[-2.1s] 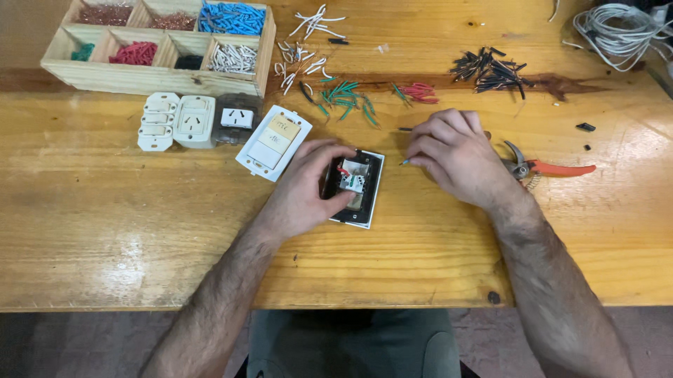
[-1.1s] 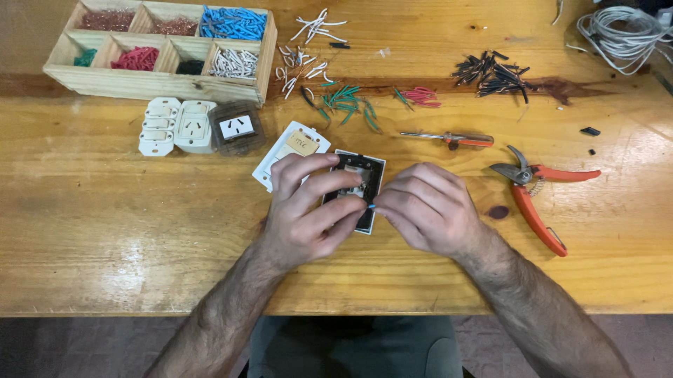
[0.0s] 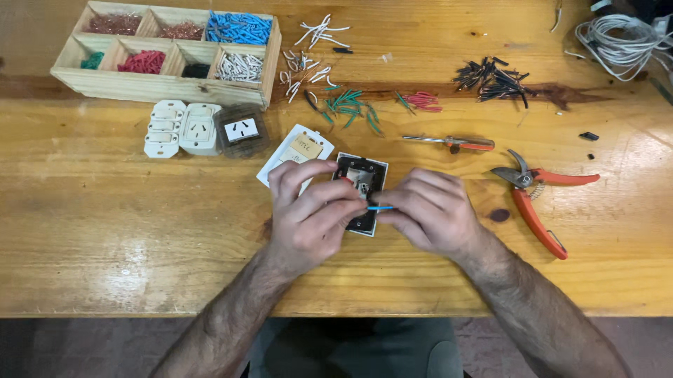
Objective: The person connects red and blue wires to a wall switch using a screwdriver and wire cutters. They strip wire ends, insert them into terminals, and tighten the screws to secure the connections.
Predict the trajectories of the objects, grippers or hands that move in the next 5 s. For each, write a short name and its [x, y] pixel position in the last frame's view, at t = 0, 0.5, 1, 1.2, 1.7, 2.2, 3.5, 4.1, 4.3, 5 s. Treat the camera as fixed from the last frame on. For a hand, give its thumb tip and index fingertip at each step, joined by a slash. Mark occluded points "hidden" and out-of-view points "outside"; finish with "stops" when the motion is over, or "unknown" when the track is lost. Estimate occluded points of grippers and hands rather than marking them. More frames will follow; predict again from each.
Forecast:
black wall switch frame with white rim: [359, 195] [359, 195] [359, 195] [355, 196] [357, 195] [358, 189] [352, 177] [338, 170] [339, 169] [350, 175]
short blue wire: [380, 208] [371, 202] [389, 187] [381, 175] [382, 175] [383, 186] [391, 181] [401, 174] stops
orange-handled screwdriver: [451, 142] [451, 142] [451, 142] [451, 142] [451, 142] [451, 142] [451, 142] [449, 138] [449, 129] [429, 168]
left hand: [366, 204]/[361, 207] [359, 201]/[358, 203] [347, 199]/[328, 171] [349, 199]/[336, 153] [353, 203]/[342, 142] [356, 202]/[349, 146] [350, 193]/[344, 159] [338, 185]/[322, 151] [342, 185]/[319, 148] [347, 192]/[335, 155]
right hand: [377, 212]/[376, 201] [378, 199]/[378, 198] [389, 192]/[396, 182] [386, 181]/[391, 171] [377, 180]/[382, 150] [379, 192]/[388, 158] [387, 183]/[411, 158] [459, 150]/[466, 128] [454, 141]/[455, 133] [427, 172]/[429, 161]

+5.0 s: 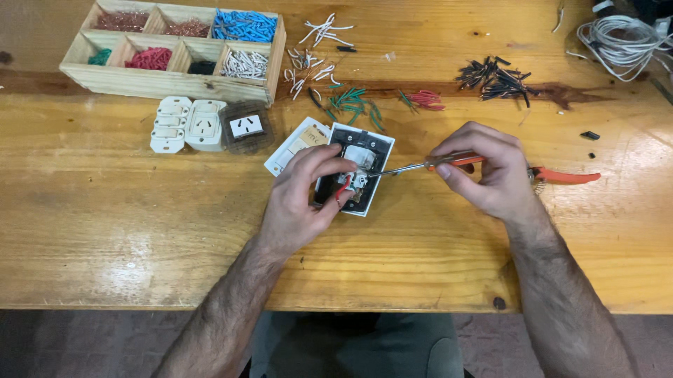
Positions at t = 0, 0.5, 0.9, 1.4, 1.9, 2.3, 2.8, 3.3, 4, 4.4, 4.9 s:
short blue wire: [406, 169] [406, 169] [406, 169] [406, 169] [406, 169] [406, 169] [406, 169] [402, 178] [410, 193] [380, 173] [377, 182]
orange-handled screwdriver: [432, 163] [424, 167] [424, 168] [424, 169] [425, 171] [441, 161] [447, 139] [446, 145] stops
right hand: [431, 167]/[432, 156] [422, 172]/[422, 157] [418, 172]/[421, 163] [420, 175]/[420, 165] [416, 176]/[417, 164] [432, 171]/[438, 156] [449, 148]/[453, 134] [399, 170]/[404, 165] [386, 193]/[387, 189] [393, 180]/[383, 174] [383, 187]/[381, 189]

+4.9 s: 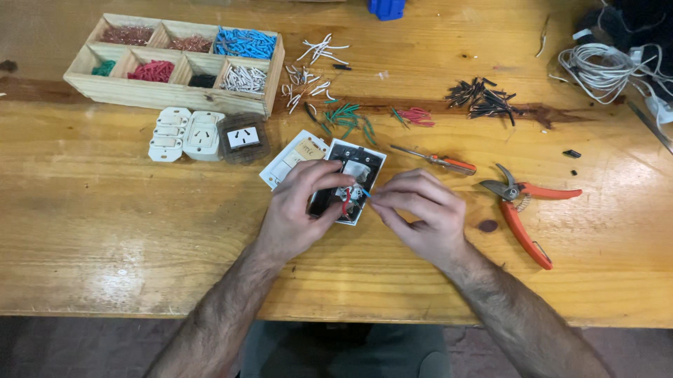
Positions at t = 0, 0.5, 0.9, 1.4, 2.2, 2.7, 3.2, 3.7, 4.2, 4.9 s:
black wall switch frame with white rim: [348, 182] [347, 182] [349, 183] [351, 185] [356, 190] [355, 191] [355, 192] [353, 192] [344, 194] [347, 197]
short blue wire: [366, 193] [363, 198] [366, 199] [367, 202] [368, 212] [370, 213] [367, 213] [365, 199] [356, 190] [357, 186]
orange-handled screwdriver: [435, 160] [435, 160] [435, 160] [435, 160] [435, 160] [435, 160] [435, 160] [435, 160] [444, 166] [421, 186]
left hand: [347, 201]/[341, 164] [345, 200]/[342, 165] [347, 199]/[345, 166] [350, 203]/[349, 170] [359, 211]/[353, 187] [359, 210]/[351, 191] [360, 214]/[350, 193] [354, 214]/[344, 182] [351, 205]/[336, 168] [350, 205]/[335, 165]
right hand: [373, 199]/[371, 200] [373, 201]/[371, 208] [372, 201]/[372, 207] [370, 202]/[371, 204] [371, 205]/[369, 209] [373, 205]/[368, 208] [371, 205]/[364, 209] [422, 165]/[430, 145] [449, 170]/[444, 161] [423, 189]/[418, 183]

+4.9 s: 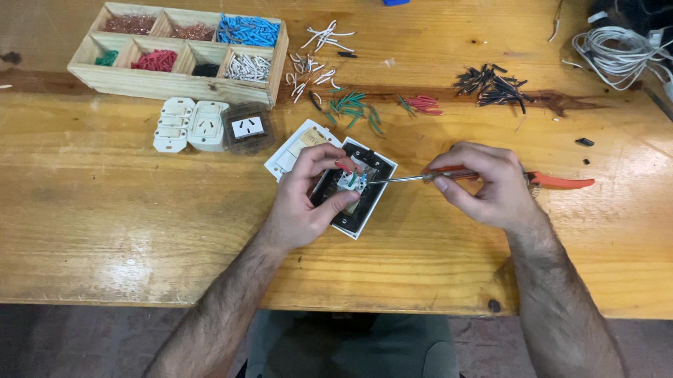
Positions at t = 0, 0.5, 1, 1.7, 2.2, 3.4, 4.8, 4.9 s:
black wall switch frame with white rim: [354, 188] [351, 189] [352, 193] [350, 193] [348, 193] [341, 192] stops
orange-handled screwdriver: [430, 176] [423, 182] [422, 186] [415, 195] [412, 196] [404, 200] [396, 202] [398, 205]
left hand: [357, 196]/[342, 155] [353, 194]/[339, 155] [355, 197]/[340, 158] [355, 201]/[348, 164] stops
right hand: [431, 179]/[427, 173] [419, 188]/[420, 178] [420, 187]/[416, 185] [404, 200]/[400, 194] [404, 205]/[404, 189] [400, 198]/[399, 204] [390, 208]/[383, 205] [395, 202]/[388, 206]

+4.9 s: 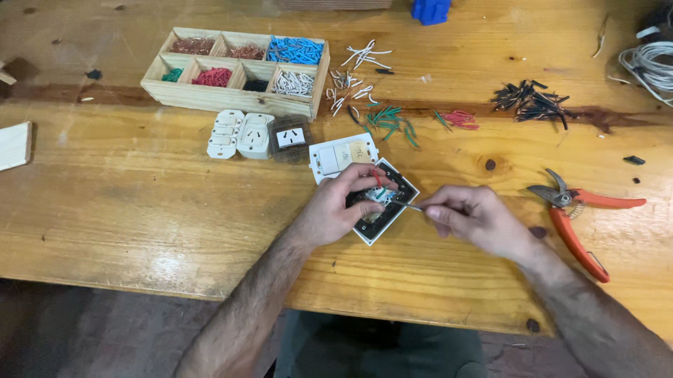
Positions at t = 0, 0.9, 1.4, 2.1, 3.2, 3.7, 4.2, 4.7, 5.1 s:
orange-handled screwdriver: [433, 212] [443, 207] [445, 213] [449, 224] [446, 225] [436, 226] [431, 224] [441, 230] [433, 230]
left hand: [388, 209]/[387, 175] [387, 205]/[388, 180] [387, 210]/[393, 187] [384, 216]/[390, 196] [386, 216]/[391, 197] [391, 216]/[398, 196] [391, 220]/[400, 194] [390, 220]/[397, 195] [387, 223]/[399, 206]
right hand: [429, 210]/[423, 214] [434, 215]/[437, 202] [438, 220]/[434, 212] [443, 224]/[446, 222] [430, 231]/[452, 220] [433, 228]/[430, 229] [431, 232]/[422, 227] [437, 245]/[431, 214] [429, 228]/[427, 228]

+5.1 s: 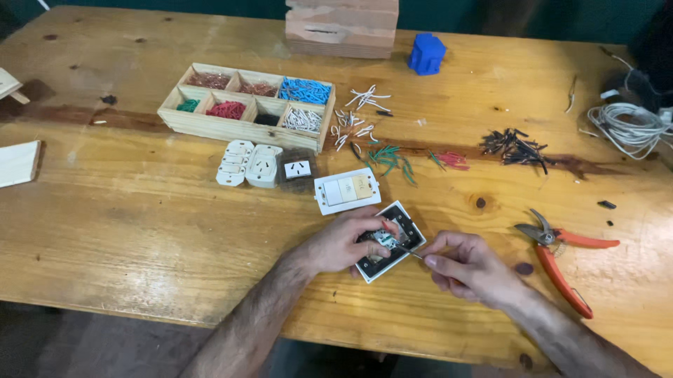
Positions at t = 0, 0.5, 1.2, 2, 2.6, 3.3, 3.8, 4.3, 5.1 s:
orange-handled screwdriver: [431, 262] [434, 265] [432, 262] [431, 261] [432, 258] [428, 267] [453, 240] [439, 244] [439, 249]
left hand: [390, 254]/[400, 238] [391, 256]/[400, 240] [387, 259]/[398, 244] [388, 256]/[398, 240] [389, 254]/[396, 241] [386, 260]/[395, 248] [390, 249]/[396, 228] [398, 252]/[401, 224] [397, 252]/[404, 233]
right hand: [428, 261]/[426, 261] [425, 272]/[428, 258] [423, 269]/[425, 257] [429, 266]/[424, 252] [425, 263]/[419, 252] [420, 267]/[426, 268] [447, 248]/[440, 243] [406, 246]/[409, 227] [407, 246]/[410, 239]

